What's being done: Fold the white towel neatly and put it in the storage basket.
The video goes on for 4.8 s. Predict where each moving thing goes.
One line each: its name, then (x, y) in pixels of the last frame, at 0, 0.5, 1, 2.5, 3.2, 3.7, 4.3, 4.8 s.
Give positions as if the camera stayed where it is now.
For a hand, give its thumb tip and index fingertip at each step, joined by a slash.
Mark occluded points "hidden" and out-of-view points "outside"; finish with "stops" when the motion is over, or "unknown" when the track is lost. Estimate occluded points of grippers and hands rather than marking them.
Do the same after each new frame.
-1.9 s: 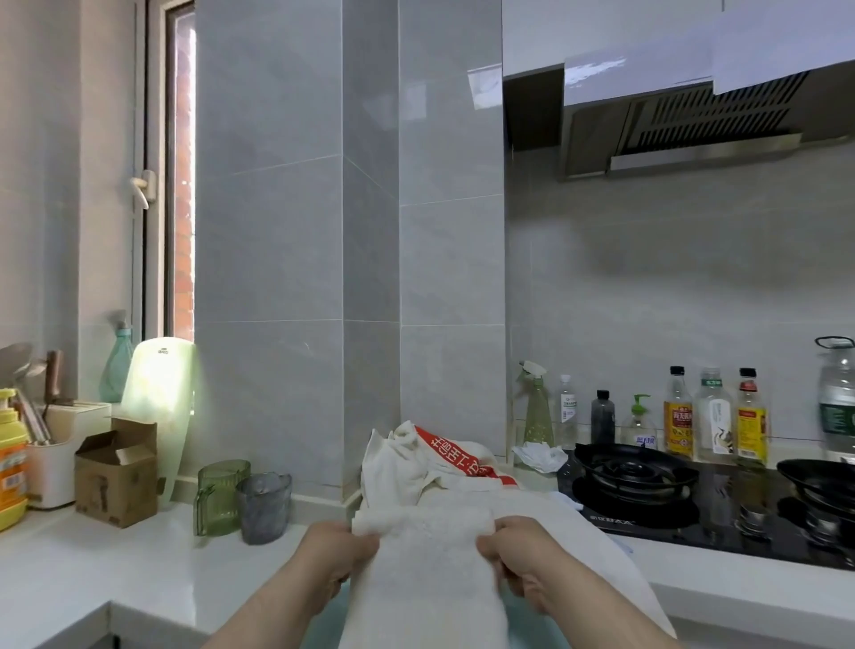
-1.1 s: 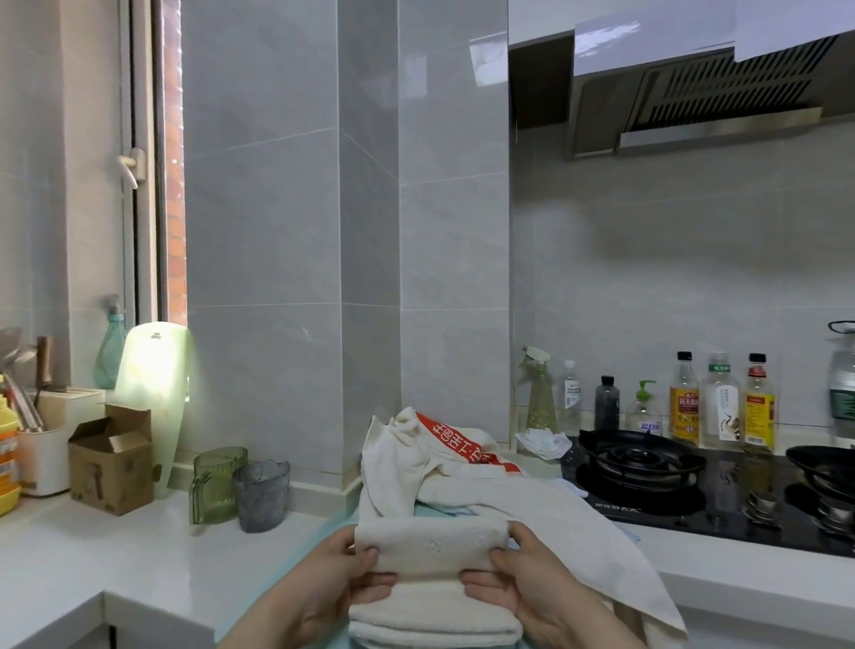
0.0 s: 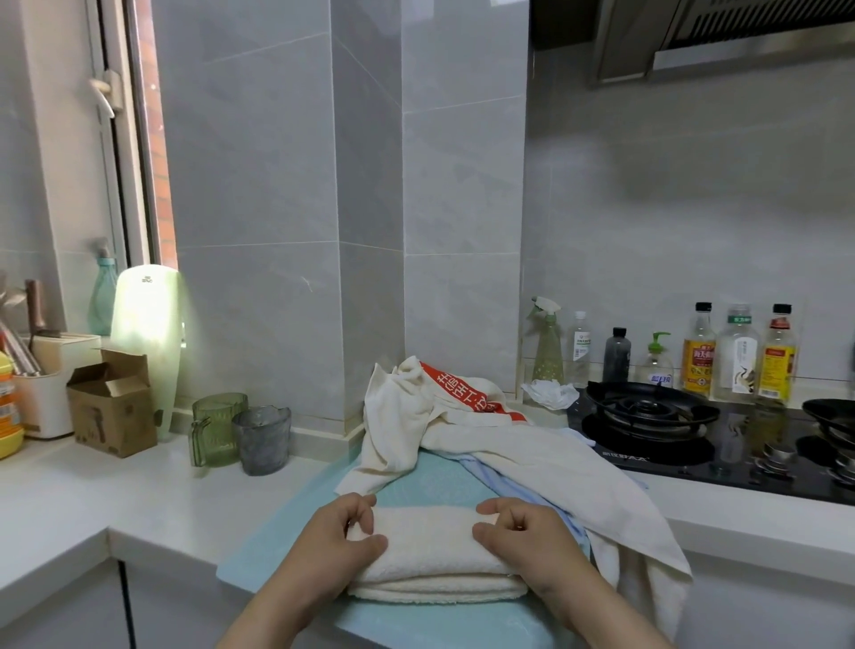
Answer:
folded white towel: (432, 551) (434, 552) (437, 554) (417, 501) (416, 500) (415, 496) (414, 494) (423, 424)
left hand: (383, 544)/(367, 538) (390, 554)/(402, 531) (384, 564)/(390, 519) (362, 489)/(364, 454) (366, 500)/(362, 454) (366, 490)/(355, 449) (363, 502)/(356, 463) (376, 411)/(376, 384)
right hand: (475, 534)/(512, 550) (470, 545)/(479, 504) (497, 550)/(499, 520) (466, 495)/(472, 459) (467, 492)/(471, 453) (471, 499)/(471, 451) (470, 500)/(473, 461) (480, 446)/(481, 414)

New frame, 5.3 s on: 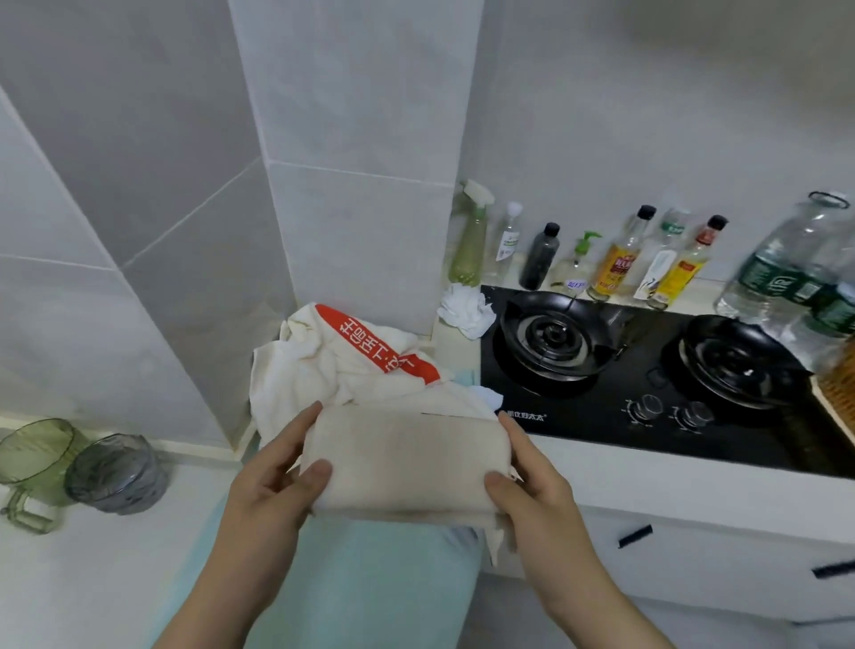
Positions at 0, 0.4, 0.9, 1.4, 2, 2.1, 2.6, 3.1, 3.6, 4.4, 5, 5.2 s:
folded white towel: (407, 463) (604, 452) outside outside outside outside outside outside outside outside outside outside
left hand: (331, 473)/(320, 406) (541, 447)/(525, 375) (826, 455)/(826, 389) outside outside outside outside outside outside outside outside outside
right hand: (491, 481)/(491, 415) (679, 483)/(692, 417) outside outside outside outside outside outside outside outside outside outside

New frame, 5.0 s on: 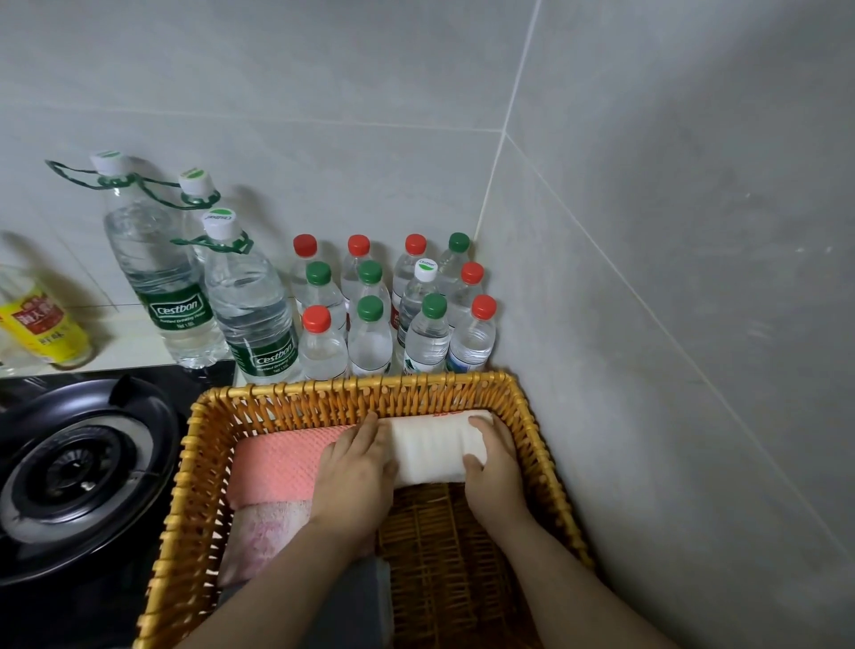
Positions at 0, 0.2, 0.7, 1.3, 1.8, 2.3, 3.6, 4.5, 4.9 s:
left hand: (390, 461)/(384, 427) (391, 474)/(382, 452) (396, 461)/(382, 429) (390, 435)/(375, 422) (387, 420)/(375, 425) (412, 491)/(390, 435) (393, 483)/(396, 433) (409, 474)/(388, 445) (402, 474)/(373, 435)
right hand: (472, 454)/(470, 418) (470, 454)/(467, 420) (474, 451)/(468, 419) (475, 451)/(471, 419) (482, 450)/(478, 418) (470, 460)/(472, 421) (449, 454)/(474, 412) (442, 451)/(472, 412) (438, 454)/(474, 412)

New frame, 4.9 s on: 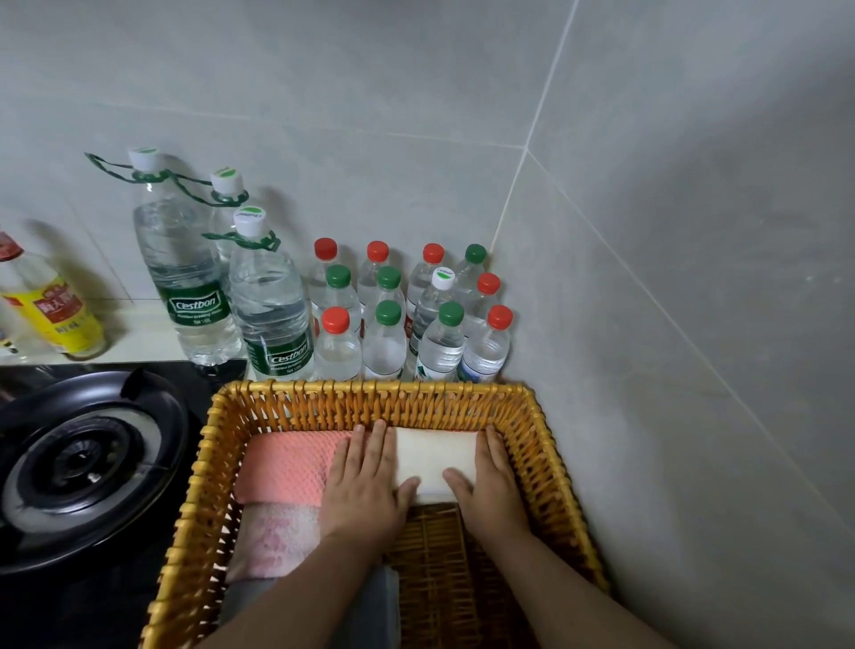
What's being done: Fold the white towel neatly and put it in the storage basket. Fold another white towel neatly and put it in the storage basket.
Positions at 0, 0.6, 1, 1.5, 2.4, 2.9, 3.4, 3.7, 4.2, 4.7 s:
folded white towel: (432, 464) (430, 466) (426, 495) (426, 495) hidden hidden hidden hidden hidden hidden
left hand: (411, 482)/(382, 441) (417, 469)/(393, 424) (306, 470)/(314, 449) outside unknown
right hand: (448, 464)/(485, 423) (464, 453)/(472, 424) (395, 446)/(383, 423) (103, 582)/(48, 569) unknown

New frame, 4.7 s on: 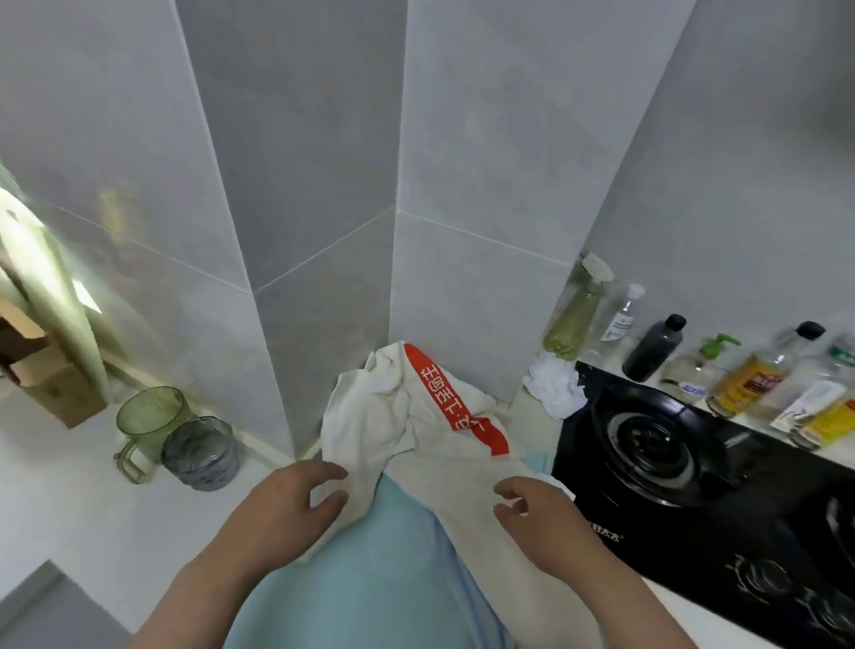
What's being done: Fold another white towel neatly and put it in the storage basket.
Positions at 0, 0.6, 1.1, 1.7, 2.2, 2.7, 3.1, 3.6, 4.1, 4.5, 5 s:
white towel with red stripe: (397, 408) (397, 408) (400, 397) (405, 408) (411, 418) (416, 438) (412, 471) (405, 462) (398, 525) (384, 618) (412, 608)
left hand: (343, 491)/(351, 470) (483, 415)/(489, 396) (470, 416)/(481, 404) (446, 417)/(449, 416) (426, 436)/(427, 433) (420, 423)/(405, 429) (441, 464)/(436, 461) (382, 442)/(387, 449) (374, 516)/(377, 528) (367, 630)/(376, 631) (337, 612)/(328, 628)
right hand: (494, 504)/(490, 485) (515, 477)/(512, 464) (517, 469)/(519, 457) (512, 454)/(528, 443) (505, 445)/(503, 442) (539, 453)/(529, 440) (442, 474)/(442, 455) (473, 472)/(465, 476) (457, 569)/(445, 598) (390, 631)/(376, 637) outside

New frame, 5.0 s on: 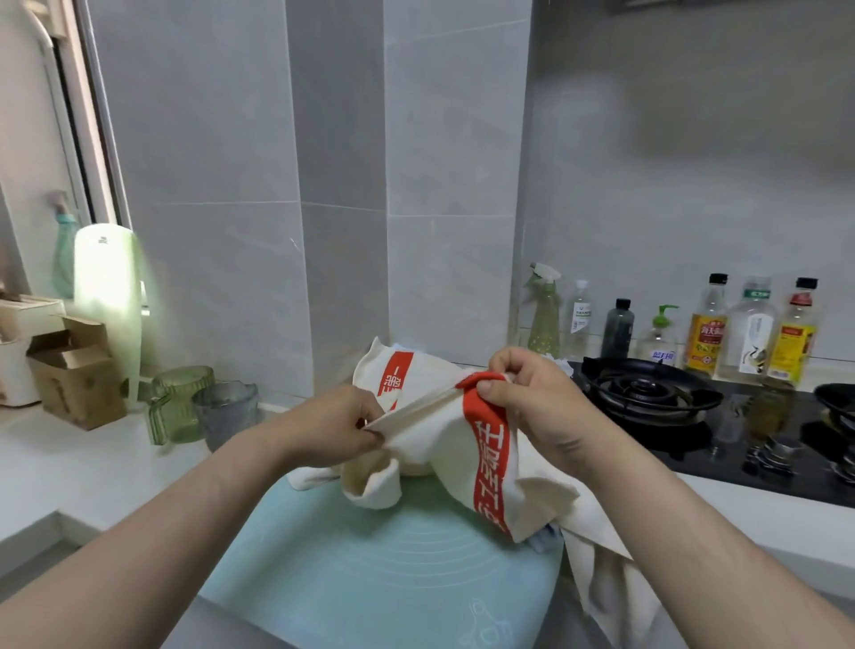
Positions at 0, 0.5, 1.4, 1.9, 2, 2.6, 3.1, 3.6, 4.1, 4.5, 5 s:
white towel with red stripe: (441, 442) (451, 429) (436, 445) (434, 430) (428, 433) (450, 485) (435, 478) stops
left hand: (371, 440)/(364, 450) (356, 354)/(353, 378) (343, 411)/(342, 420) (279, 403)/(269, 406) (280, 381)/(289, 385) (411, 462)/(416, 458) (393, 455)/(391, 457) (382, 455)/(382, 451) (391, 463)/(398, 474) (394, 453)/(401, 478) (386, 462)/(379, 488)
right hand: (473, 389)/(489, 384) (558, 357)/(570, 360) (496, 348)/(485, 359) (563, 344)/(557, 348) (545, 359)/(540, 368) (463, 492)/(484, 510) (465, 437)/(465, 431) (422, 462)/(407, 443) (414, 470)/(397, 461) (417, 484)/(389, 472) (429, 485)/(408, 470)

